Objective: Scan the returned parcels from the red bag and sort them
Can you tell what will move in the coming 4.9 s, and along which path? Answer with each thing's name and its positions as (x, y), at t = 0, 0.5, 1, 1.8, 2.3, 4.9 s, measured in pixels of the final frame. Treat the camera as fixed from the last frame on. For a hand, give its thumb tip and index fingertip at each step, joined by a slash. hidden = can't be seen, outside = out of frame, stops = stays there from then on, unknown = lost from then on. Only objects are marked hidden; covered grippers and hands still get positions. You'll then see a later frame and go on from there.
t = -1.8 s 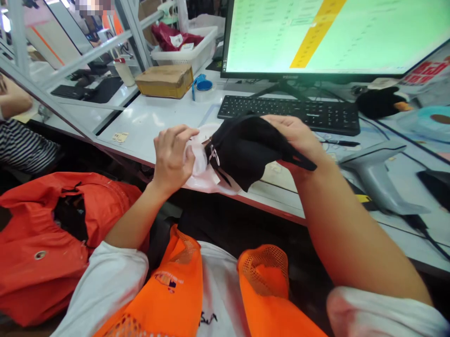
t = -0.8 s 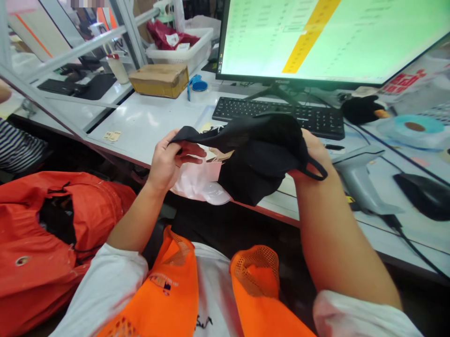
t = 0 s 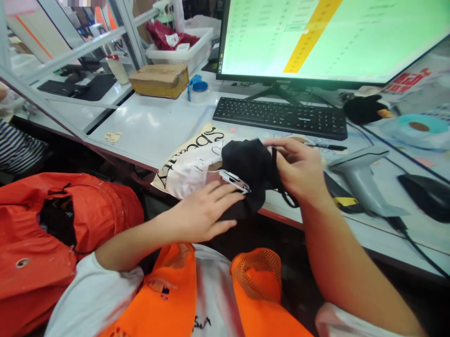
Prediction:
black bra with tags: (250, 173) (227, 167) (213, 183) (267, 138) hidden hidden
white printed pouch: (195, 167) (199, 155) (198, 171) (244, 179) (293, 248) hidden
black computer mouse: (427, 198) (427, 198) (427, 198) (427, 198) (427, 198) (447, 188)
left hand: (227, 216)/(238, 193) (185, 167)/(187, 150) (188, 133)/(200, 128) (166, 149)/(168, 144) (301, 168)/(274, 183) (285, 243)/(258, 230)
right hand: (266, 147)/(261, 147) (232, 177)/(229, 167) (178, 143)/(170, 141) (384, 98)/(355, 108) (426, 151)/(377, 157) (431, 183)/outside

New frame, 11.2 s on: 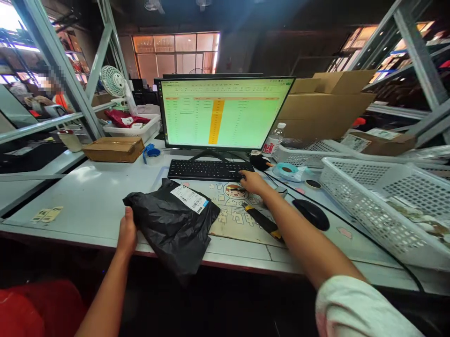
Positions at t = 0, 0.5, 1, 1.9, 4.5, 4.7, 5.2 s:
black plastic mailer: (176, 226) (178, 226) (181, 228) (191, 225) hidden hidden hidden
grey barcode scanner: (285, 220) (288, 233) (293, 252) (293, 252) (293, 252) (297, 230) (268, 207)
right hand: (241, 181)/(239, 177) (230, 177)/(233, 173) (264, 225)/(259, 211) (262, 214)/(254, 212) (305, 217)/(313, 212) (271, 211)/(284, 209) (250, 197)/(268, 203)

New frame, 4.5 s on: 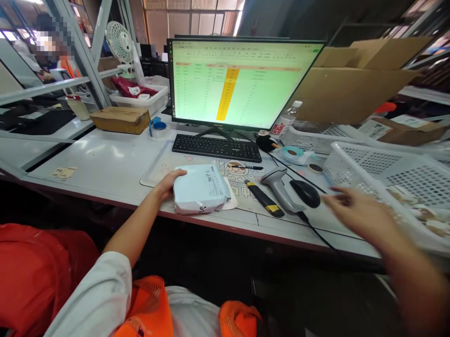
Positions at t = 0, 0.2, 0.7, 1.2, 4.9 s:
grey barcode scanner: (281, 190) (283, 181) (258, 138) (276, 167) (298, 186)
right hand: (300, 191)/(309, 188) (269, 186)/(282, 185) (250, 165)/(266, 172) (269, 179)/(281, 183) (240, 199)/(233, 204)

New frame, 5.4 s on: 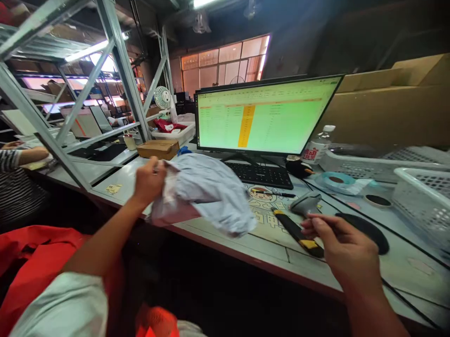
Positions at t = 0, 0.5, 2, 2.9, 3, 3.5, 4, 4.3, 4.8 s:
light grey plastic mailer: (204, 192) (219, 206) (227, 211) (228, 208) (229, 210) (168, 189) (174, 205) (196, 204) (199, 203)
grey barcode scanner: (309, 208) (309, 208) (307, 205) (316, 214) (314, 215) (323, 230) stops
black and yellow utility knife: (298, 233) (298, 233) (298, 233) (298, 233) (298, 233) (298, 233) (298, 233) (288, 221) (215, 203)
left hand: (177, 167)/(175, 172) (224, 216)/(210, 185) (222, 216)/(215, 191) (216, 235)/(221, 208) (205, 225)/(217, 208) (156, 192)/(152, 206) (161, 196)/(155, 209) (181, 195)/(177, 208) (184, 200)/(185, 215)
right hand: (305, 215)/(302, 215) (230, 198)/(226, 189) (302, 213)/(314, 214) (313, 219)/(324, 224) (314, 212)/(325, 218) (260, 183)/(265, 181) (264, 193)/(264, 188) (291, 226)/(288, 220) (224, 206)/(215, 199)

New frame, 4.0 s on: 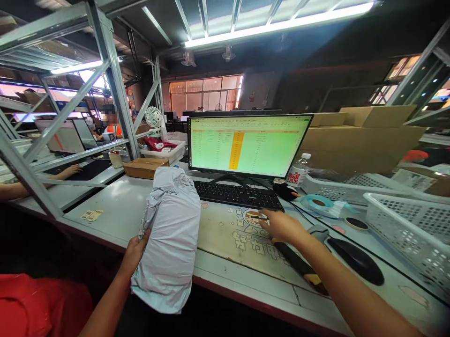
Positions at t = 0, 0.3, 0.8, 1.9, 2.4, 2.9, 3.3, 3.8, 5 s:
light grey plastic mailer: (169, 239) (194, 237) (197, 236) (196, 214) (206, 236) (205, 242) (205, 239) (199, 245) (239, 314)
white product box with barcode: hidden hidden hidden hidden hidden (208, 254) (208, 274) (207, 279) outside
black and yellow utility knife: (301, 266) (293, 255) (222, 242) hidden (291, 268) stops
left hand: (155, 229)/(144, 245) (177, 226)/(172, 242) (181, 233)/(181, 251) unknown
right hand: (261, 220)/(259, 214) (294, 259)/(288, 250) (229, 242)/(215, 231) (214, 219)/(211, 211) (215, 227)/(211, 217) (209, 234)/(207, 217) (223, 249)/(219, 231) (219, 251)/(215, 234) outside/(283, 331)

